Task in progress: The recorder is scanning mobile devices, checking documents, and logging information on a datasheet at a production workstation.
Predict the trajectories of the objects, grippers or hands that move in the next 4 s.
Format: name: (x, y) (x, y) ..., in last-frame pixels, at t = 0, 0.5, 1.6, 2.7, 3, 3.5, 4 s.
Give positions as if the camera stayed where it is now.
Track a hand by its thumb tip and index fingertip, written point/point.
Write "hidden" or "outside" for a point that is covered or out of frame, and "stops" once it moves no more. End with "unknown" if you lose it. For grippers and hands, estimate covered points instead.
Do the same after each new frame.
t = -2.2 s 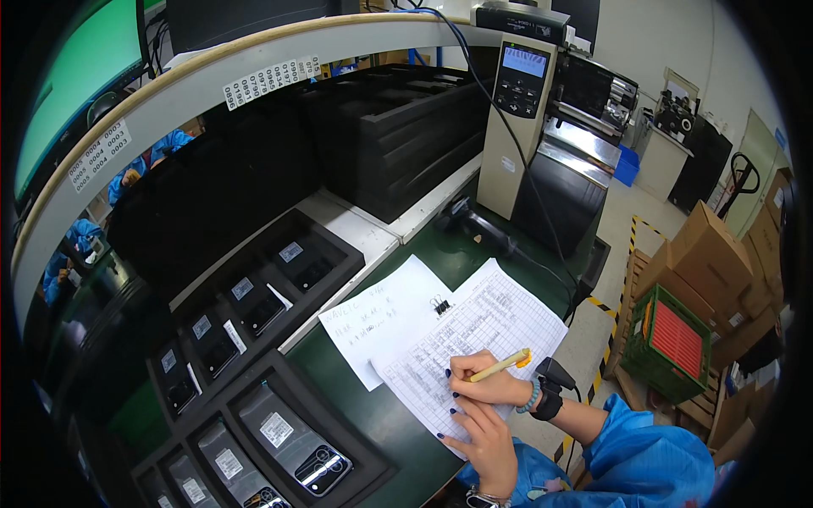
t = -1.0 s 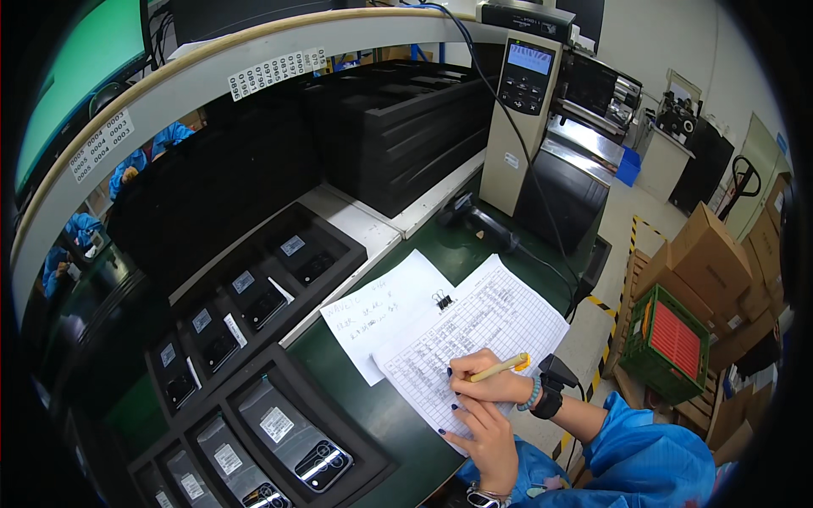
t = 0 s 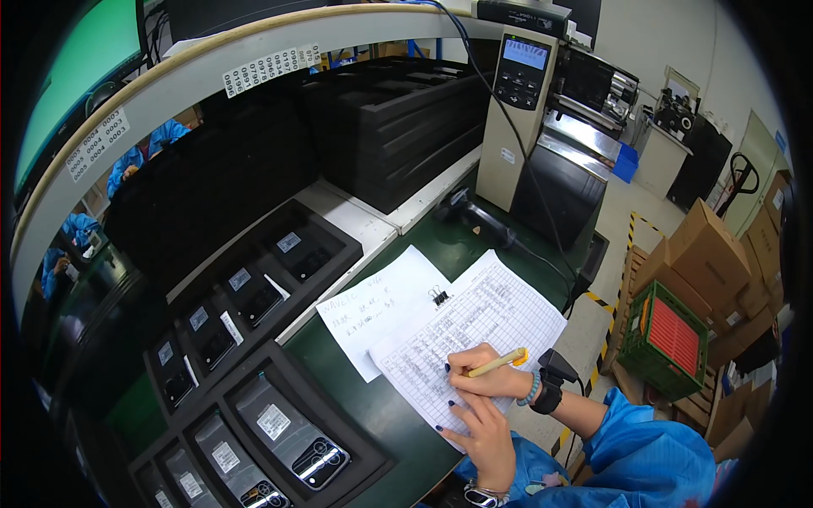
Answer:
yellow pen: (497, 363) (497, 363) (507, 344) (502, 359) stops

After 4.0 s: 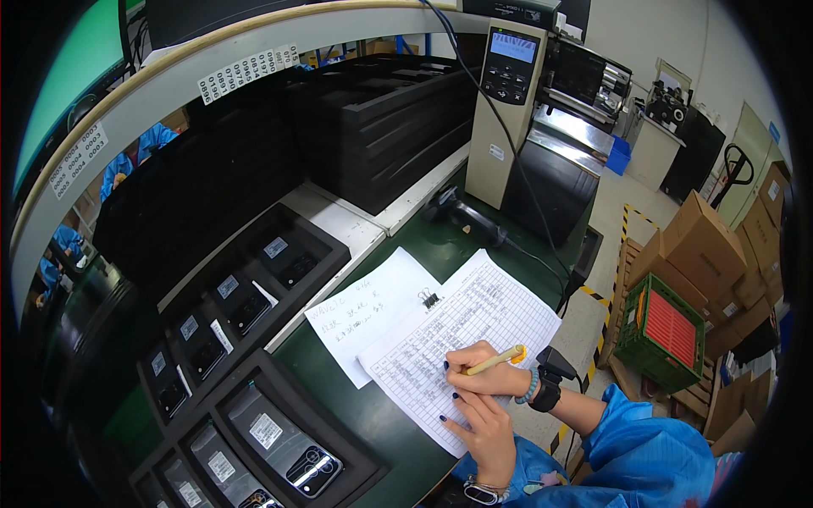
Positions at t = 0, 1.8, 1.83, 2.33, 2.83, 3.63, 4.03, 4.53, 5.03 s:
yellow pen: (494, 361) (502, 349) (502, 349) (497, 361) (494, 365) (497, 364) (498, 364) (497, 360) (505, 348)

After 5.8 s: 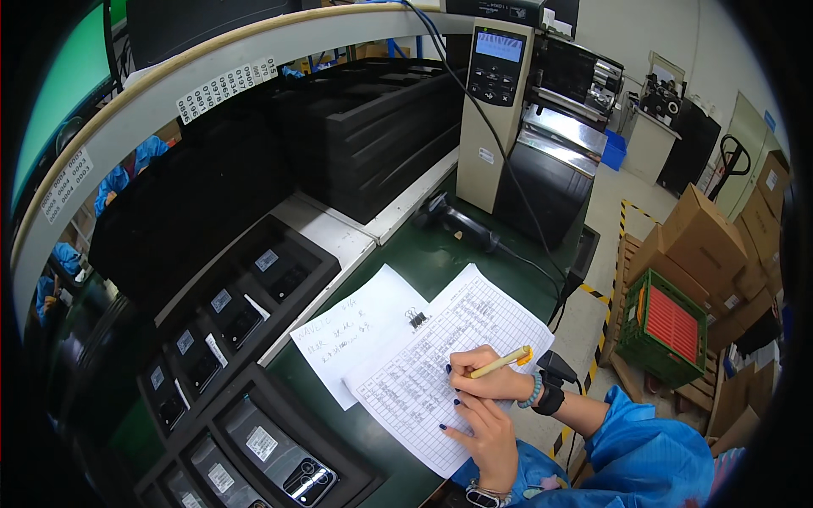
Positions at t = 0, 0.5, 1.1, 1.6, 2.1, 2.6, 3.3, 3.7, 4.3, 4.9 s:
yellow pen: (499, 363) (498, 365) (496, 367) (495, 365) (497, 367) (498, 367) (497, 367) (496, 365) (505, 344) (504, 351)

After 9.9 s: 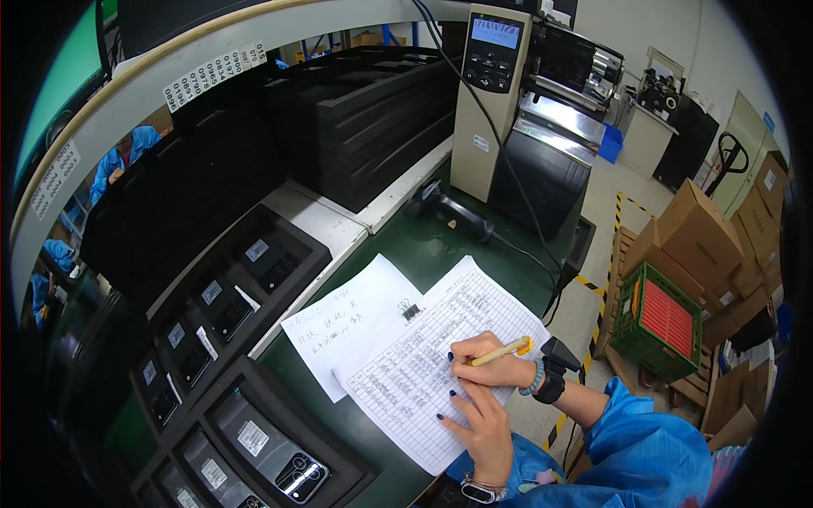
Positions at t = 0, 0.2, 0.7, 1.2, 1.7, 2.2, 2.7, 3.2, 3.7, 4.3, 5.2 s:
yellow pen: (499, 352) (498, 351) (496, 351) (504, 344) (517, 319) (516, 320) (519, 316) (535, 302) (531, 303) (532, 309) (459, 334)
gridded datasheet with binder clip: (442, 356) (442, 356) (442, 356) (442, 356) (442, 356) (442, 356) (442, 356) (431, 369) (427, 374) (425, 378) (472, 416)
white sheet with handwritten notes: (351, 324) (351, 324) (351, 324) (351, 324) (351, 324) (351, 324) (351, 324) (351, 324) (351, 324) (351, 324) (378, 336)
left hand: (483, 402)/(468, 383) (483, 402)/(468, 383) (482, 402)/(467, 383) (484, 402)/(473, 380) (488, 394)/(476, 376) (489, 395)/(476, 375) (499, 402)/(499, 373) (495, 410)/(493, 386) (488, 416)/(482, 394) (495, 393)/(480, 371) (537, 435)/(525, 407)
right hand: (452, 367)/(469, 366) (453, 367)/(469, 365) (452, 365)/(469, 364) (456, 359)/(473, 359) (468, 338)/(484, 341) (466, 338)/(483, 342) (467, 335)/(484, 338) (486, 310)/(502, 316) (484, 313)/(501, 318) (481, 320)/(496, 325) (443, 332)/(432, 328)

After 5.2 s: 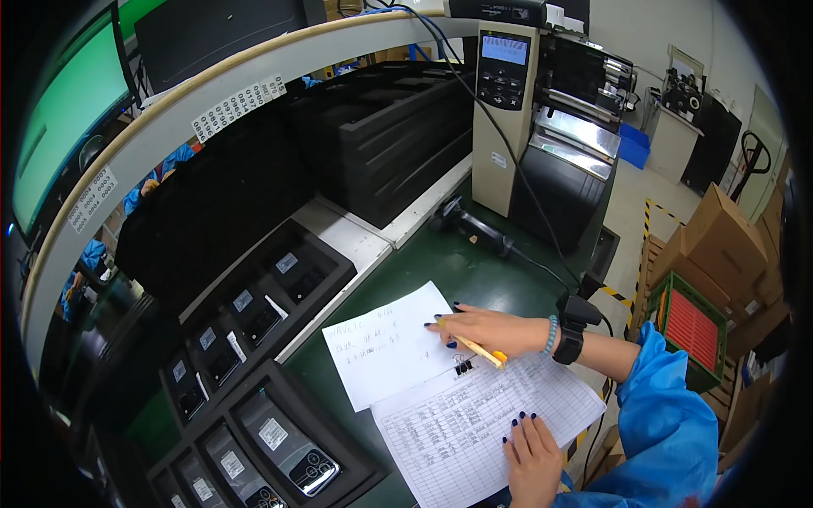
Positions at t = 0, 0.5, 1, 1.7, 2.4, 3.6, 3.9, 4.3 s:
yellow pen: (475, 347) (455, 316) (482, 306) (517, 350) (516, 351) (520, 306) (510, 311) (452, 326)
gridded datasheet with binder clip: (480, 425) (454, 410) (436, 400) (431, 388) (433, 388) (420, 366) (403, 382) (373, 411)
white sheet with handwritten notes: (394, 347) (389, 336) (383, 322) (377, 315) stops
left hand: (545, 447)/(535, 420) (523, 424)/(519, 397) (510, 410)/(494, 385) (501, 403)/(492, 385) (501, 404)/(493, 384) (487, 428)/(489, 403) (465, 441)/(470, 417) (425, 470)/(430, 448)
right hand: (459, 344)/(449, 340) (435, 317)/(419, 307) (452, 310)/(436, 306) (475, 368)/(491, 367) (476, 366)/(492, 366) (480, 313)/(493, 319) (465, 311)/(473, 312) (429, 326)/(419, 320)

